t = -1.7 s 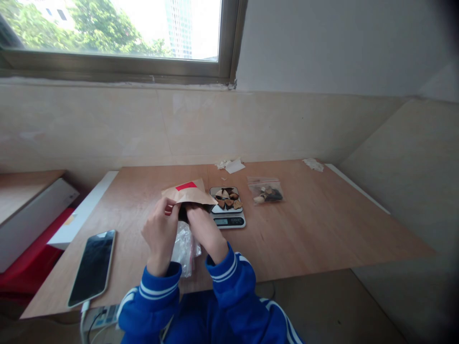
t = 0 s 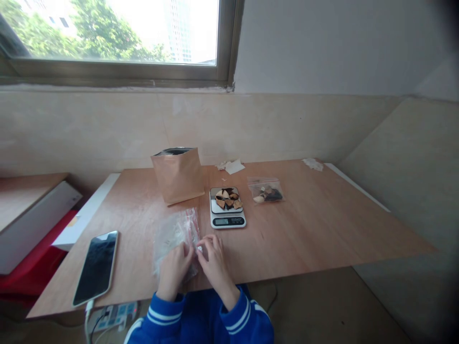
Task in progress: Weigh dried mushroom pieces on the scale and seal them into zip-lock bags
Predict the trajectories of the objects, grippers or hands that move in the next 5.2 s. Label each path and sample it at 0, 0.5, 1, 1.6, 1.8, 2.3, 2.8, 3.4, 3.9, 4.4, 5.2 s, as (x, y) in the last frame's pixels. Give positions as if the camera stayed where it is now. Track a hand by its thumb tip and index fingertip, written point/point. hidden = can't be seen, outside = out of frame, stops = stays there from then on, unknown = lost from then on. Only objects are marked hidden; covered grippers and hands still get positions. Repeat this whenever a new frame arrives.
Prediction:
clear zip-lock bag: (177, 239) (175, 234) (192, 219) (200, 209) (195, 202) (196, 206) (195, 207) (191, 208) (193, 207) (191, 206) (183, 212)
handful of dried mushroom pieces: (229, 203) (229, 203) (229, 203) (229, 201) (232, 199) (246, 200) (228, 190) (202, 202) (203, 208) (202, 208) (200, 214)
handful of dried mushroom pieces: (224, 195) (224, 195) (224, 195) (224, 195) (224, 195) (224, 195) (224, 195) (224, 195) (218, 196) (224, 192) (204, 198)
left hand: (190, 246)/(187, 257) (194, 230)/(194, 240) (182, 223)/(183, 237) (199, 199)/(199, 210) (200, 202)/(200, 214) (201, 207)/(201, 218) (200, 207)/(200, 218) (197, 206)/(201, 215) (197, 205)/(199, 218) (196, 206)/(198, 218) (193, 207)/(195, 220)
right hand: (201, 249)/(196, 247) (198, 235)/(193, 239) (216, 215)/(217, 225) (227, 200)/(229, 194) (229, 200)/(231, 197) (238, 197)/(242, 199) (220, 188)/(223, 188) (195, 200)/(195, 193) (214, 200)/(217, 189) (223, 191)/(222, 187) (200, 202)/(206, 198)

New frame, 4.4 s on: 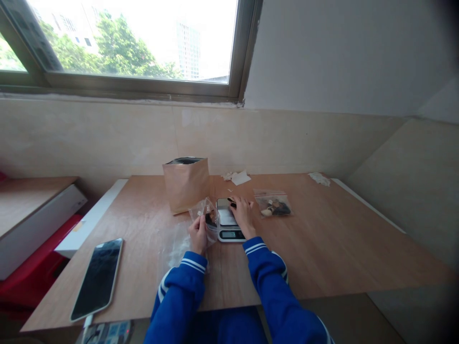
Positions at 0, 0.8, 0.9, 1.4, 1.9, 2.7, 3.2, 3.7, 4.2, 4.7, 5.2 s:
clear zip-lock bag: (204, 217) (206, 220) (207, 224) (205, 239) (208, 228) (227, 234) (222, 242) (227, 244) stops
handful of dried mushroom pieces: (210, 219) (211, 225) (212, 229) (210, 232) (209, 236) (228, 244) (229, 252) (234, 254) stops
handful of dried mushroom pieces: (233, 204) (217, 209) (217, 212) (211, 227) (208, 231) (220, 246) (216, 247) (220, 250) (219, 248) (222, 247) (223, 251)
left hand: (204, 216)/(205, 229) (203, 217)/(204, 231) (203, 219)/(205, 232) (201, 227)/(203, 240) (193, 231)/(204, 239) (211, 229)/(215, 226) (202, 225)/(204, 224) (207, 230)/(209, 232) (204, 229)/(205, 228) (206, 229)/(207, 231) (207, 231)/(208, 233)
right hand: (230, 203)/(230, 198) (209, 212)/(215, 208) (208, 214)/(213, 212) (208, 223)/(208, 221) (218, 238)/(226, 212) (244, 229)/(241, 214) (238, 230)/(235, 229) (247, 230)/(242, 240) (244, 230)/(242, 231) (251, 228)/(244, 228) (251, 228)/(245, 229)

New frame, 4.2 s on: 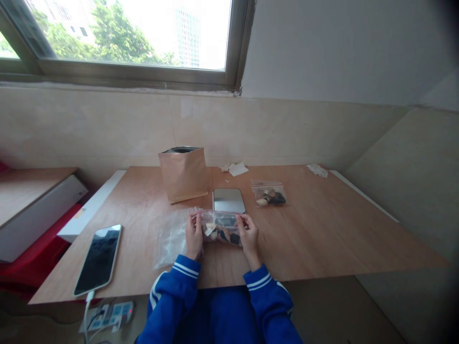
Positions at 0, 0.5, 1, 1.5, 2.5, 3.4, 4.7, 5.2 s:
left hand: (199, 216)/(201, 215) (201, 216)/(203, 218) (202, 217)/(204, 220) (208, 218)/(208, 218) (212, 220)/(213, 219) (214, 222)/(214, 221) (215, 223)/(215, 223) (219, 226)/(219, 225)
right hand: (238, 217)/(236, 218) (245, 215)/(239, 215) (245, 215)/(240, 216) (241, 216)/(239, 217) (239, 219)/(237, 217) (237, 219)/(235, 218) (231, 222)/(231, 222) (227, 224)/(227, 224)

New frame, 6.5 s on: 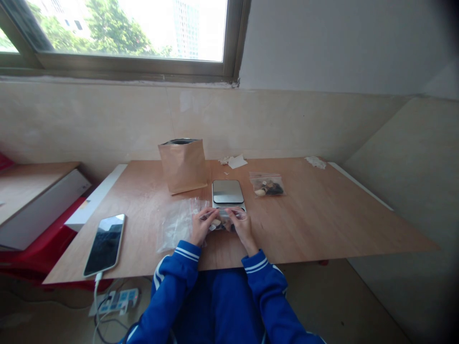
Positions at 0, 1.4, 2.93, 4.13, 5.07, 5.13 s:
brown paper pouch with red label: (184, 166) (184, 166) (187, 187) (198, 192) (197, 185) (197, 185)
clear zip-lock bag: (222, 220) (238, 211) (274, 198) stops
handful of dried mushroom pieces: (226, 225) (244, 218) (279, 202) stops
handful of dried mushroom pieces: (216, 224) (231, 215) (268, 199) stops
left hand: (218, 213)/(219, 213) (199, 204)/(215, 212) (181, 186)/(181, 182) (200, 204)/(201, 199) (194, 191)/(193, 187) (193, 191)/(193, 187)
right hand: (228, 210)/(226, 211) (264, 197)/(254, 205) (243, 203)/(236, 196) (193, 200)/(187, 196) (242, 191)/(240, 188) (239, 188)/(237, 186)

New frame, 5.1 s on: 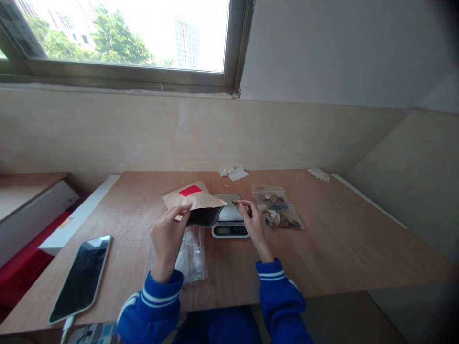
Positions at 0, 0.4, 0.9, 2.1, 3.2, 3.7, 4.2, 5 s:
handful of dried mushroom pieces: (242, 206) (229, 202) (229, 202) (231, 207) stops
few dark dried mushroom pieces: hidden hidden hidden hidden hidden hidden (237, 212) (226, 205)
left hand: (189, 210)/(189, 205) (184, 211)/(185, 206) (185, 212)/(185, 206) (188, 217)/(189, 211) (187, 215)/(189, 207) (189, 214)/(191, 207) (185, 200)/(186, 194) (182, 200)/(183, 195)
right hand: (241, 205)/(238, 203) (229, 208)/(231, 193) (231, 210)/(231, 196) (181, 213)/(177, 211) (203, 226)/(194, 223) (208, 226)/(199, 223) (234, 213)/(235, 210) (224, 203)/(222, 202)

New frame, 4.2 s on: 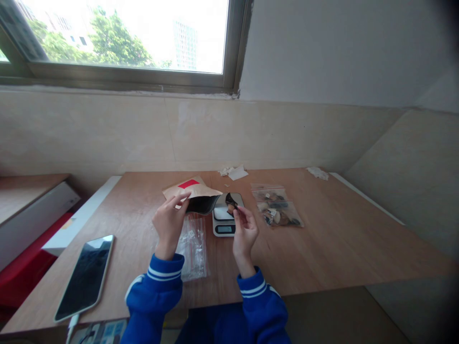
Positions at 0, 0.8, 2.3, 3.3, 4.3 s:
few dark dried mushroom pieces: (237, 210) (227, 204) (221, 210) stops
left hand: (187, 199)/(187, 193) (183, 199)/(184, 194) (185, 206)/(186, 201) (181, 219)/(183, 211) (177, 204)/(178, 199)
right hand: (235, 211)/(236, 208) (225, 201)/(223, 201) (228, 213)/(225, 221) (193, 218)/(185, 208) (235, 204)/(231, 204)

